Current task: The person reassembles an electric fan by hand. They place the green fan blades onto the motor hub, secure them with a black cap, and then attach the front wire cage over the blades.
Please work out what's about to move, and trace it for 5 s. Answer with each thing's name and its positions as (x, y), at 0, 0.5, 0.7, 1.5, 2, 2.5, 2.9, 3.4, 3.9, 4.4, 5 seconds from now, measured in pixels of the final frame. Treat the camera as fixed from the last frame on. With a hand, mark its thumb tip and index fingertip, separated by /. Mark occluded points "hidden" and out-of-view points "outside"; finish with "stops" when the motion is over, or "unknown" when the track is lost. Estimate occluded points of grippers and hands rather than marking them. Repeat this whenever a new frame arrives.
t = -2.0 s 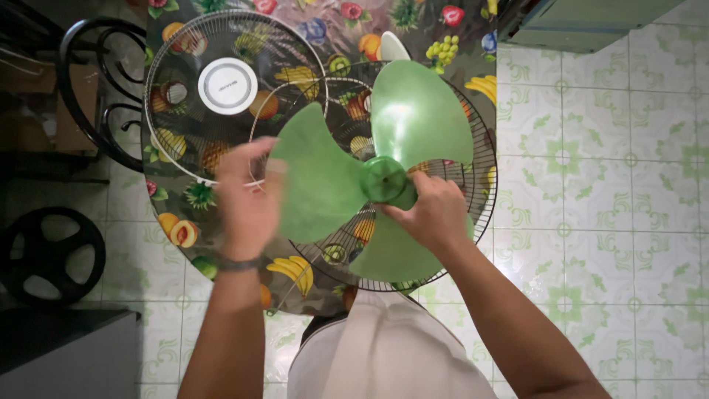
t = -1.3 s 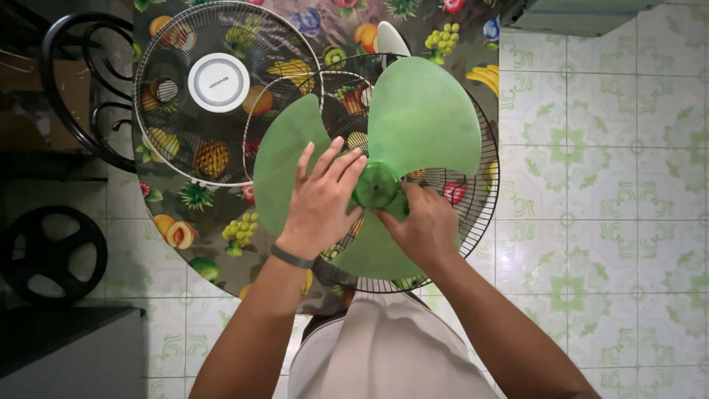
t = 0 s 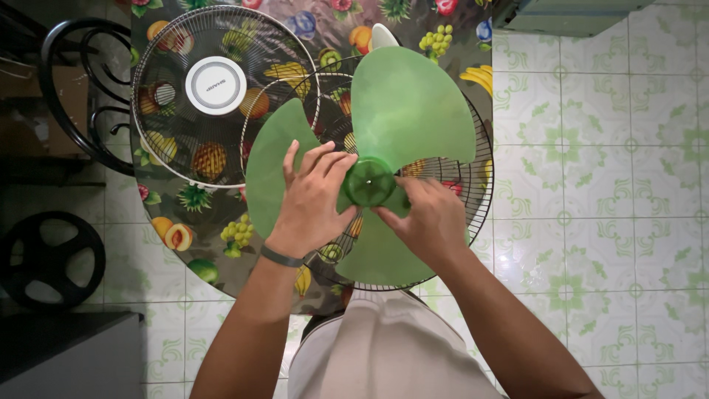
green three-blade fan propeller: (369, 182) (342, 163) (346, 165) (328, 161) (326, 168) (337, 185) (415, 166) (418, 181) (412, 175) (386, 147) (333, 149)
left hand: (355, 208)/(355, 157) (341, 190)/(318, 144) (342, 196)/(325, 148) (335, 185)/(303, 142) (299, 154)/(294, 136) (354, 191)/(366, 164) (388, 268)/(402, 258) (374, 255)/(384, 243) (380, 222)/(383, 188) (383, 181)/(350, 150) (339, 177)/(313, 161)
right hand: (377, 211)/(395, 182) (424, 206)/(433, 183) (427, 204)/(439, 185) (403, 207)/(397, 193) (410, 187)/(409, 181) (431, 177)/(396, 186) (478, 184)/(414, 149) (465, 202)/(419, 141) (466, 165)/(421, 170) (416, 166)/(402, 166) (467, 151)/(470, 132)

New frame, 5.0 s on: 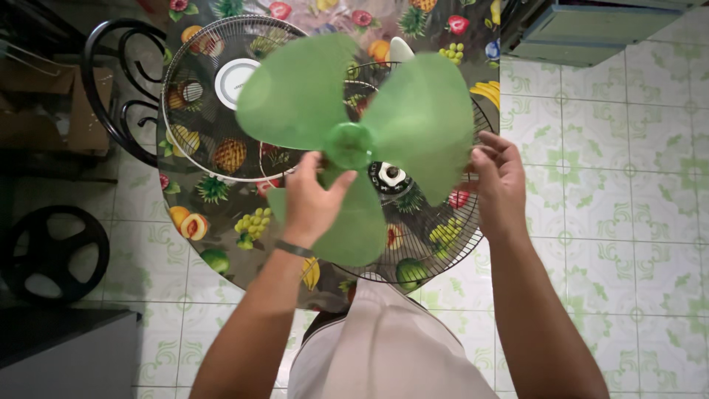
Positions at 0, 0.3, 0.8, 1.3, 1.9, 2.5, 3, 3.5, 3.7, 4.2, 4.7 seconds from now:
green three-blade fan propeller: (349, 146) (398, 159) (402, 167) (399, 167) (398, 167) (397, 165) (396, 165) (396, 168) (395, 169) stops
left hand: (354, 173)/(330, 157) (396, 186)/(371, 161) (399, 193)/(380, 168) (394, 188)/(375, 166) (392, 185)/(375, 164) (393, 185)/(374, 167) (391, 185)/(375, 168) (390, 188)/(374, 171) (390, 188)/(373, 173) (390, 188)/(373, 173) (390, 193)/(370, 178)
right hand: (478, 154)/(480, 137) (476, 173)/(513, 151) (408, 189)/(415, 155) (405, 193)/(406, 138) (403, 191)/(405, 131) (405, 188)/(404, 130) (407, 187)/(400, 132) (406, 189)/(400, 133) (404, 189)/(400, 133) (404, 190)/(398, 138) (404, 191)/(391, 151)

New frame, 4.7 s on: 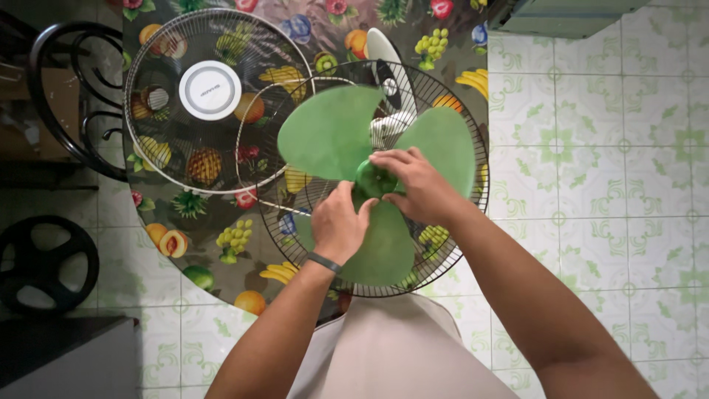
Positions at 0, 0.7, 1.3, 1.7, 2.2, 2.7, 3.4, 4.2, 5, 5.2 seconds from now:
green three-blade fan propeller: (377, 176) (376, 171) (369, 164) (369, 164) (369, 164) (369, 164) (369, 164) (372, 173) (362, 172) (361, 172)
black blade cap: hidden hidden hidden (354, 249) (354, 249) (343, 259) (353, 267) (387, 178) (366, 174) (367, 173)
left hand: (374, 200)/(353, 185) (366, 200)/(354, 163) (322, 244)/(308, 215) (308, 272)/(302, 245) (261, 298)/(244, 263) (237, 298)/(224, 263) (260, 283)/(252, 257) (354, 205)/(343, 176) (359, 199)/(336, 168) (359, 200)/(336, 169)
right hand: (389, 199)/(371, 159) (383, 196)/(370, 156) (375, 247)/(381, 204) (353, 298)/(357, 290) (326, 286)/(338, 285) (328, 276)/(342, 266) (330, 306)/(341, 282) (381, 197)/(382, 172) (368, 188)/(358, 165) (368, 188)/(361, 167)

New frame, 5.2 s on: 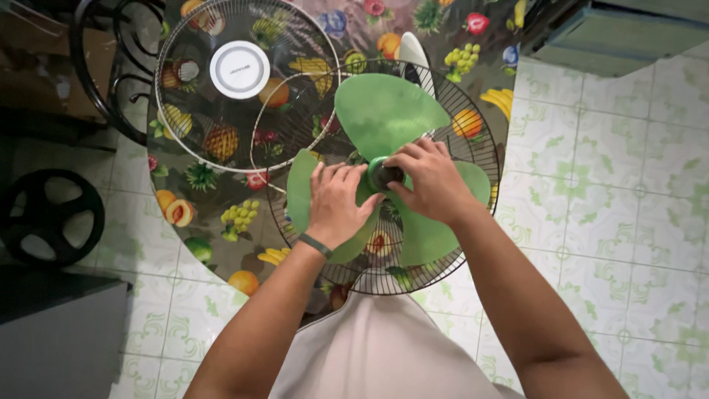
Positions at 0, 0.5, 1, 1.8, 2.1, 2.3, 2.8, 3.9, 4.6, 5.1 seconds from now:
right hand: (392, 188)/(389, 166) (380, 180)/(396, 167) (394, 187)/(387, 167) (392, 188)/(392, 167) (376, 184)/(399, 171) (375, 179)/(402, 172) (381, 186)/(402, 168) (386, 189)/(390, 168) (392, 193)/(384, 172) (379, 185)/(400, 174)

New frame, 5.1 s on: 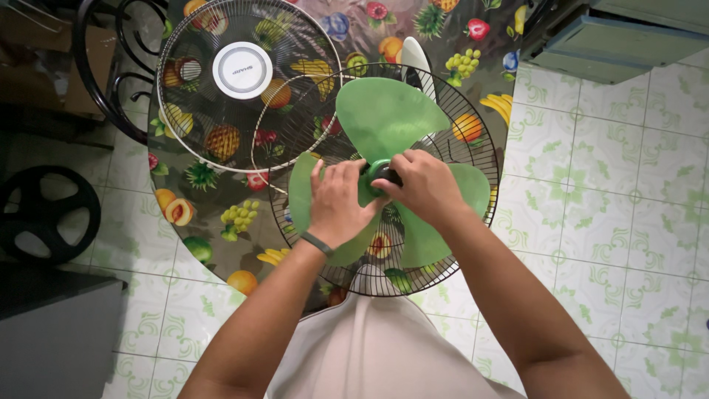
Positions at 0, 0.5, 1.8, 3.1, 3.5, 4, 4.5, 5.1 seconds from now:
left hand: (385, 198)/(364, 163) (383, 199)/(381, 164) (388, 196)/(383, 159) (384, 197)/(382, 162) (382, 198)/(381, 161) (380, 199)/(376, 160) stops
right hand: (377, 185)/(398, 174) (394, 191)/(391, 167) (385, 193)/(402, 171) (392, 192)/(392, 168) (391, 191)/(390, 170) (375, 186)/(395, 172) (394, 191)/(383, 169) (389, 191)/(380, 173)

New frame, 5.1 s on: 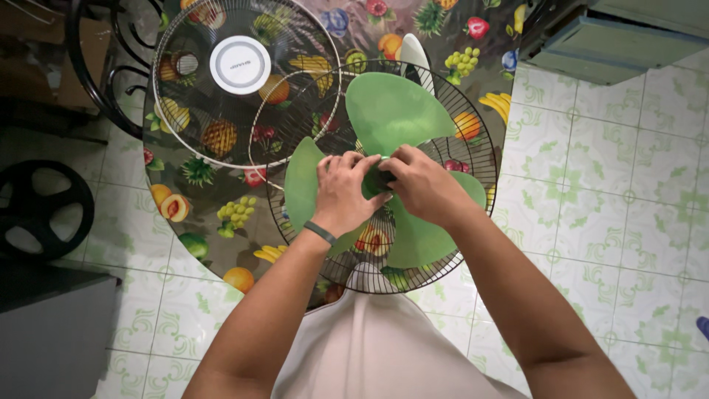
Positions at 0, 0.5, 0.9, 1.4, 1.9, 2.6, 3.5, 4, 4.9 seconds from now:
right hand: (391, 186)/(382, 168) (375, 182)/(395, 167) (375, 183)/(393, 167) (384, 188)/(385, 167) (373, 174)/(397, 167) (380, 176)/(404, 166) (384, 186)/(387, 168) (389, 194)/(378, 165) (385, 193)/(392, 155)

